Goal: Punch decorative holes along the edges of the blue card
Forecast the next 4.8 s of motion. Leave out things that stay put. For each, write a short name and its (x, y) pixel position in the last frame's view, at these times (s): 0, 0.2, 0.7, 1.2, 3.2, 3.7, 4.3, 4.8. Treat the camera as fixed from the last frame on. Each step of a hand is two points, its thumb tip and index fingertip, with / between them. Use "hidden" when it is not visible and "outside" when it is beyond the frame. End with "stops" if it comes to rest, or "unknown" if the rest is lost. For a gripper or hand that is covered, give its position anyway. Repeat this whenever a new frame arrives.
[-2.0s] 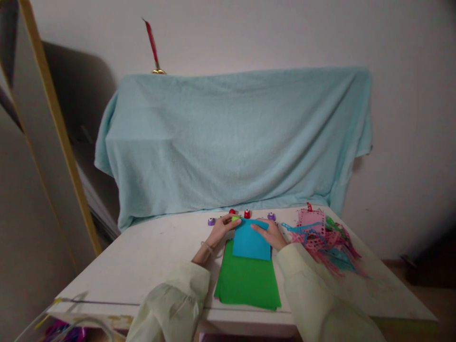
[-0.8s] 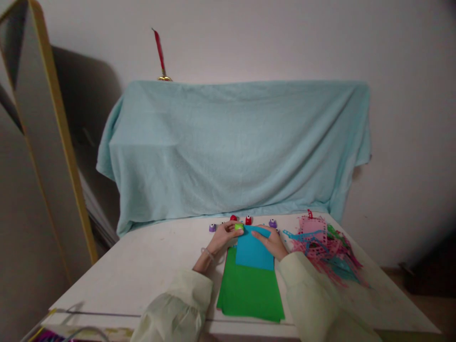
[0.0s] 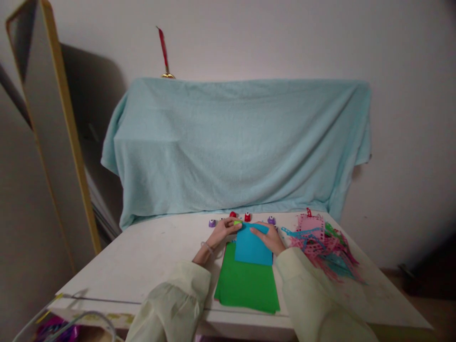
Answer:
small green craft punch: (237, 224) (238, 224) (238, 225) (238, 225) (234, 263) (234, 263) (234, 263) (231, 240)
right hand: (252, 229)/(251, 226) (253, 228)/(251, 226) (252, 229)/(250, 227) (253, 229)/(251, 227) (259, 224)/(258, 221) (259, 225)/(257, 221) (261, 224)/(259, 220) (264, 222)/(261, 219)

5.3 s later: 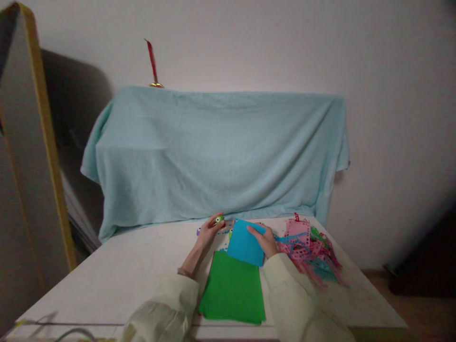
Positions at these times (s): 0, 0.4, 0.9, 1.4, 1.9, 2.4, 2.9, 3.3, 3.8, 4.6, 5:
blue square card: (247, 242) (247, 244) (247, 243) (247, 245) (247, 245) (247, 245) (246, 248) stops
small green craft punch: (219, 219) (226, 223) (228, 226) (230, 227) (230, 227) (229, 230) stops
left hand: (225, 222)/(224, 214) (227, 225)/(228, 216) (228, 226)/(229, 224) (229, 228)/(230, 226) (228, 227)/(230, 226) (232, 231)/(231, 227) (235, 236)/(234, 229) stops
right hand: (250, 227)/(250, 226) (249, 230)/(249, 229) (250, 229)/(249, 229) (248, 229)/(249, 230) (249, 230)/(249, 231) (248, 230)/(248, 233) (247, 232)/(248, 234) (246, 233)/(248, 236) stops

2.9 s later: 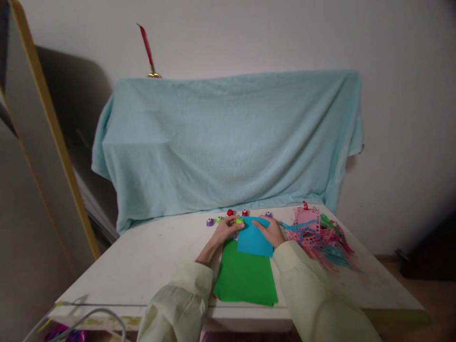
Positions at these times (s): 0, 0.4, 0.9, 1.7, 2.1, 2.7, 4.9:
blue square card: (255, 237) (255, 237) (255, 237) (255, 238) (254, 240) (253, 240) (256, 227)

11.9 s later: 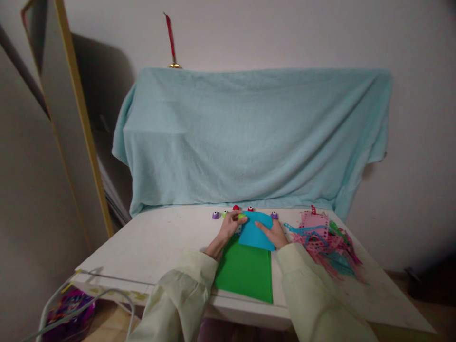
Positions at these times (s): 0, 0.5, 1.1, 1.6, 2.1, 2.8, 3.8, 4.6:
small green craft punch: (242, 218) (242, 217) (237, 212) (229, 210) (231, 210) (233, 211) (243, 215) (245, 215)
left hand: (249, 220)/(245, 214) (249, 219)/(245, 215) (235, 207)/(238, 209) (225, 205)/(233, 207) (227, 202)/(238, 211) (238, 207)/(240, 211) (244, 212)/(248, 211) (245, 214)/(248, 213)

